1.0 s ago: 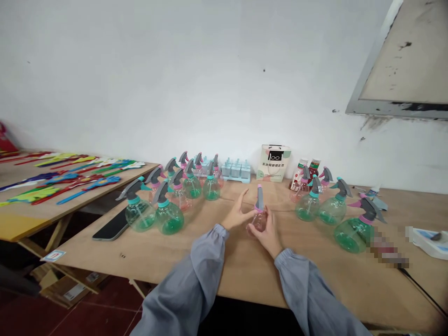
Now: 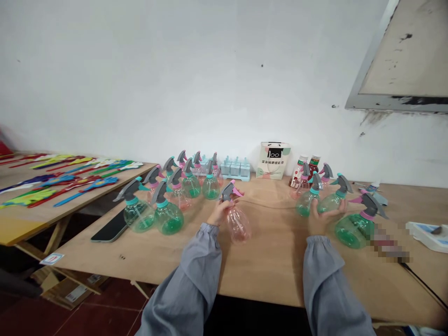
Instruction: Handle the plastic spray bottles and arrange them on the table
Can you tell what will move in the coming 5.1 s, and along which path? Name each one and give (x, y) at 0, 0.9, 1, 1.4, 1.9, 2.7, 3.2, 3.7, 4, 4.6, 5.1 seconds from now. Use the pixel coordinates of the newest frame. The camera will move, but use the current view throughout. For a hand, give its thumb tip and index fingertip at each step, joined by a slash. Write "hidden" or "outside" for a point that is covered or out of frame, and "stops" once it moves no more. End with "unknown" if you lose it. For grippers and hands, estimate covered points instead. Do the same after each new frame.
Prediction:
pink spray bottle: (237, 218) (237, 228) (237, 228) (236, 236) (236, 235) (236, 233) (235, 228) (201, 203) (201, 200) (200, 195) (200, 194)
green spray bottle with teal collar: (308, 199) (303, 200) (301, 200) (279, 204) (276, 205) stops
left hand: (235, 202)/(239, 189) (239, 205)/(245, 199) (239, 206)/(245, 199) (244, 213)/(252, 206) unknown
right hand: (315, 200)/(341, 198) (297, 200)/(313, 198) (295, 200)/(310, 198) (275, 207)/(285, 200) (273, 207)/(283, 200) (273, 207)/(283, 200) (273, 207)/(282, 200) (272, 208)/(282, 200) (272, 208)/(282, 200) (271, 209)/(281, 200) (270, 210)/(281, 204)

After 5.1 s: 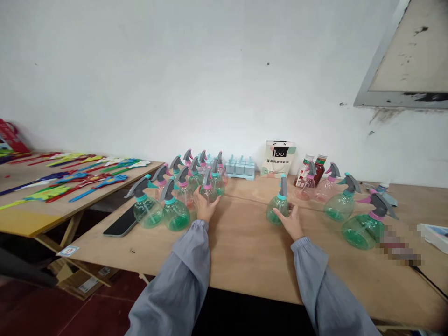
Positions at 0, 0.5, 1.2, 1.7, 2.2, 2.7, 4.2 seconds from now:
green spray bottle with teal collar: (279, 204) (277, 206) (273, 208) (256, 217) (244, 221) (242, 225) (242, 240)
pink spray bottle: (307, 186) (307, 186) (307, 186) (307, 186) (307, 186) hidden (289, 215)
left hand: (219, 195)/(200, 185) (214, 193)/(200, 186) (212, 197)/(200, 192) (271, 215)/(252, 187) (250, 199)/(247, 189) (238, 195)/(242, 188) (249, 209)/(254, 205)
right hand: (274, 209)/(286, 204) (273, 210)/(285, 206) (269, 213)/(280, 208) (253, 227)/(260, 216) (269, 211)/(274, 208) unknown

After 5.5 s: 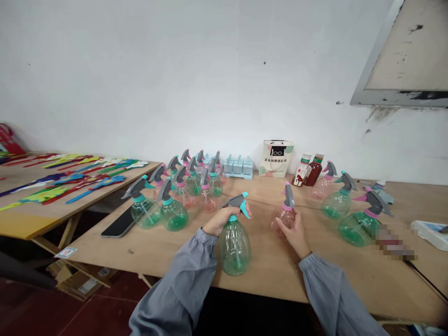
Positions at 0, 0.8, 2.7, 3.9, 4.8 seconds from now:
green spray bottle with teal collar: (234, 242) (204, 219) (197, 212) stops
pink spray bottle: (285, 215) (285, 215) (237, 234) (243, 241) (244, 227)
green spray bottle with pink collar: (361, 225) (361, 225) (363, 223) (285, 208) (284, 210)
left hand: (241, 215)/(246, 212) (214, 200)/(215, 197) (248, 207)/(254, 203) (247, 213)/(252, 211) (247, 202)/(252, 200)
right hand: (276, 218)/(288, 208) (276, 219)/(288, 208) (351, 214)/(386, 215) (280, 208)/(289, 199) (281, 209)/(289, 200)

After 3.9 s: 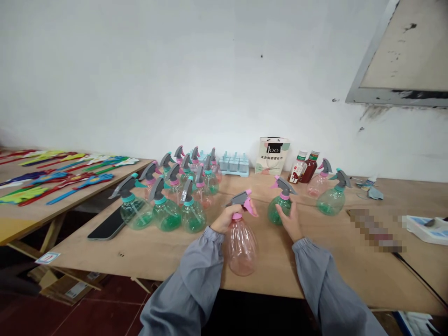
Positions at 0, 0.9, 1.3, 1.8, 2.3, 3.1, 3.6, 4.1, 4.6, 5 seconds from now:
pink spray bottle: (241, 241) (246, 226) (242, 204) (241, 191) (234, 165) (241, 157) stops
green spray bottle with pink collar: (281, 205) (281, 207) (282, 207) (282, 208) (275, 209) (255, 211) (242, 220) (244, 225) (241, 221) (241, 221)
green spray bottle with teal collar: (332, 197) (332, 197) (332, 197) (332, 197) (332, 197) (332, 197) (333, 194) (303, 198) (295, 201) (294, 201)
left hand: (244, 212)/(250, 209) (245, 200)/(249, 198) (246, 192)/(244, 182) (243, 202)/(231, 188) (238, 177)/(228, 167) (266, 201)/(251, 182) (244, 194)/(247, 191) (244, 203)/(249, 202) (241, 198)/(243, 197) (239, 199)/(241, 198)
right hand: (277, 205)/(285, 196) (278, 206)/(286, 197) (278, 206)/(285, 198) (277, 207)/(284, 199) (272, 211)/(278, 201) (254, 226)/(255, 205) (323, 188)/(353, 190) (295, 200)/(311, 192) (287, 204)/(302, 194) (288, 203)/(302, 194)

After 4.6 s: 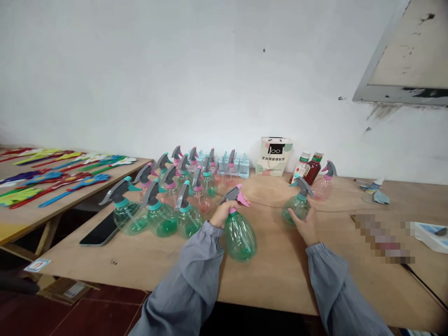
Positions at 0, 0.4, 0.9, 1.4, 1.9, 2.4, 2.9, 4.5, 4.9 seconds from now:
green spray bottle with pink collar: (239, 231) (241, 231) (239, 221) (232, 214) (230, 191) (234, 183) stops
green spray bottle with teal collar: (297, 205) (296, 205) (296, 205) (296, 205) (295, 205) (294, 206) (269, 219) (241, 239) (242, 239)
pink spray bottle: (323, 185) (323, 185) (323, 185) (323, 185) (323, 185) (323, 185) (323, 185) (301, 215) (300, 215)
left hand: (240, 205)/(243, 203) (238, 205)/(240, 205) (237, 201)/(239, 199) (242, 202)/(221, 181) (234, 188)/(225, 179) (237, 183)/(224, 175) (278, 215)/(264, 189) (243, 210)/(247, 206) (243, 211)/(248, 209)
right hand: (289, 208)/(305, 198) (289, 208)/(304, 198) (289, 208)/(304, 198) (290, 208)/(304, 198) (288, 209)/(302, 198) (287, 210)/(301, 199) (258, 232)/(271, 212) (291, 225)/(307, 213) (292, 224)/(306, 212)

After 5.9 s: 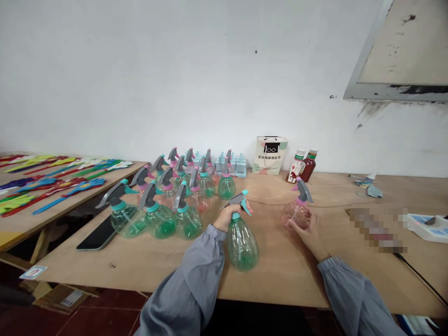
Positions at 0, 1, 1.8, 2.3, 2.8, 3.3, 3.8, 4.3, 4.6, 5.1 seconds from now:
green spray bottle with teal collar: (242, 238) (226, 205) stops
pink spray bottle: (298, 211) (295, 210) (297, 210) (297, 210) (297, 210) (277, 213) (256, 229) (255, 231) (254, 233) (253, 227)
left hand: (242, 210)/(247, 209) (232, 194)/(230, 193) (232, 194)/(231, 194) (232, 194)/(230, 194) (234, 196)/(230, 196) (233, 198)/(229, 196) (233, 201)/(227, 196) stops
right hand: (289, 220)/(303, 207) (303, 217)/(317, 205) (370, 235)/(395, 233) (372, 234)/(396, 236) unknown

